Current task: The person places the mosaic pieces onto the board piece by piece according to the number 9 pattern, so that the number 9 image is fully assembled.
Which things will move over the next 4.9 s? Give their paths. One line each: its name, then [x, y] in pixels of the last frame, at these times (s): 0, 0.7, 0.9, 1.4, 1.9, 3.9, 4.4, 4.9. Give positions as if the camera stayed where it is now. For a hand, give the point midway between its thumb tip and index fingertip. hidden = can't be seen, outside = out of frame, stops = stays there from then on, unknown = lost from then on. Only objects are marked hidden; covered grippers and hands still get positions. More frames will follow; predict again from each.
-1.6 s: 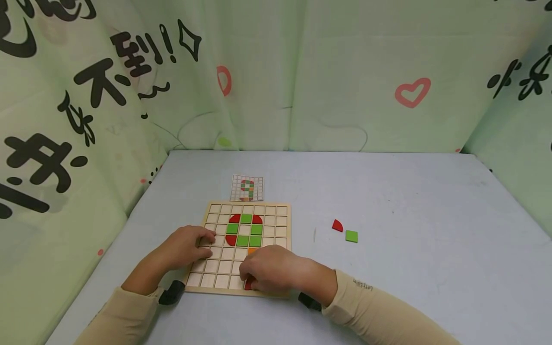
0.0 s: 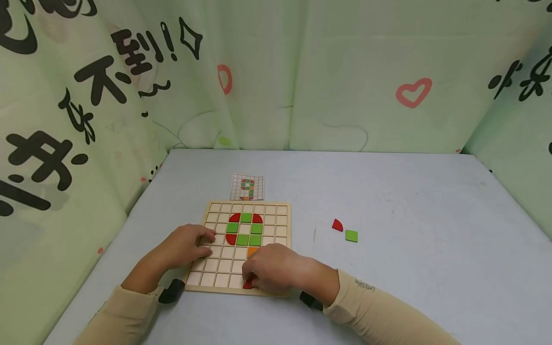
right hand: [263, 282] [264, 279] [264, 279] [263, 280] [260, 280] [293, 234] [314, 228] [335, 226]

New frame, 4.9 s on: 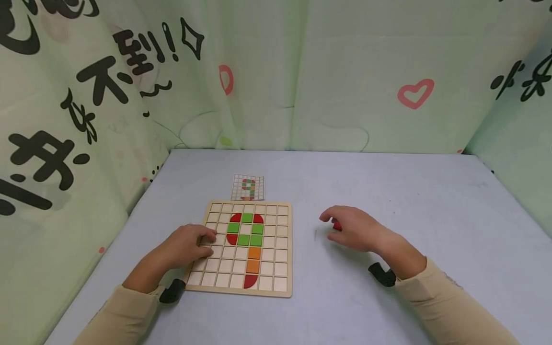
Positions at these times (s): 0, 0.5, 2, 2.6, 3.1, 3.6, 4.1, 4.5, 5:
right hand: [336, 226] [352, 230] [358, 233] [359, 233] [359, 233] [358, 233] [358, 233] [358, 233] [354, 233]

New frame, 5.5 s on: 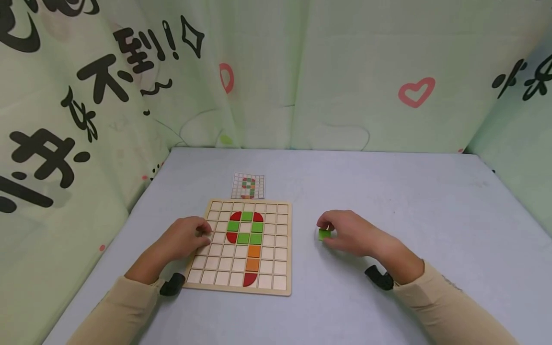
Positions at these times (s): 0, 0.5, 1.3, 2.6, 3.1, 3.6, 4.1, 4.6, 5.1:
green square mosaic piece: [324, 234] [304, 235] [286, 246] [278, 249] [271, 251] [265, 254] [258, 258] [246, 262] [241, 270]
right hand: [333, 232] [313, 233] [293, 245] [286, 246] [280, 247] [273, 252] [265, 255] [255, 260] [252, 266]

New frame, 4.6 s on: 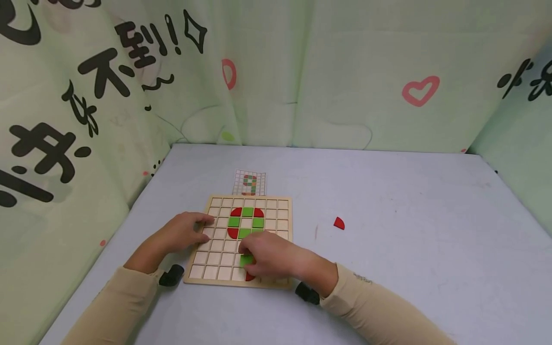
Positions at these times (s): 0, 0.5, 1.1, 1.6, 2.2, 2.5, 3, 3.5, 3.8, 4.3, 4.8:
green square mosaic piece: [247, 260] [241, 268] [239, 271] stops
right hand: [256, 258] [253, 264] [251, 266] [249, 270] [249, 272] [249, 272] [249, 271] [252, 261] [259, 250] [281, 236] [306, 227]

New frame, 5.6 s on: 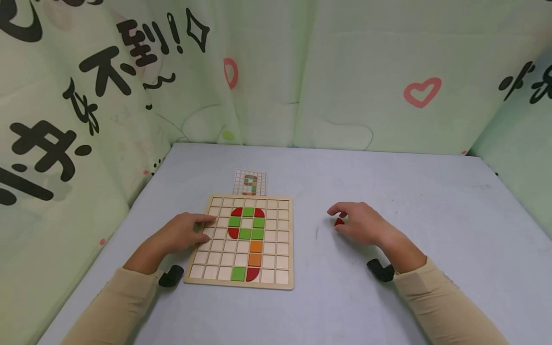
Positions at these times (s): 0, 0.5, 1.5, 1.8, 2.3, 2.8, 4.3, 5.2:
red quarter-circle mosaic piece: [339, 223] [339, 225] [337, 226] [337, 226] [335, 226] [333, 225] [275, 234] [257, 239]
right hand: [343, 219] [348, 221] [347, 223] [346, 224] [345, 225] [344, 224] [286, 235] [268, 240]

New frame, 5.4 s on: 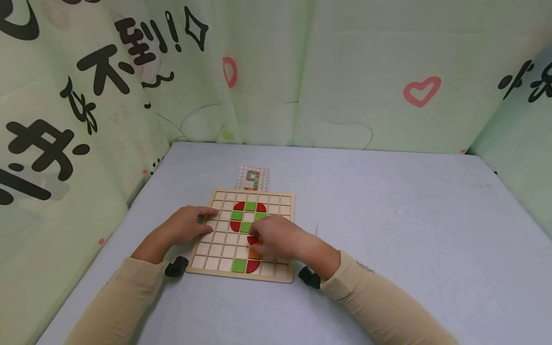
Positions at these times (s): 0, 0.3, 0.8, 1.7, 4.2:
red quarter-circle mosaic piece: [253, 240] [245, 242] [234, 246] [228, 255] hidden
right hand: [263, 241] [256, 243] [246, 247] [243, 256] unknown

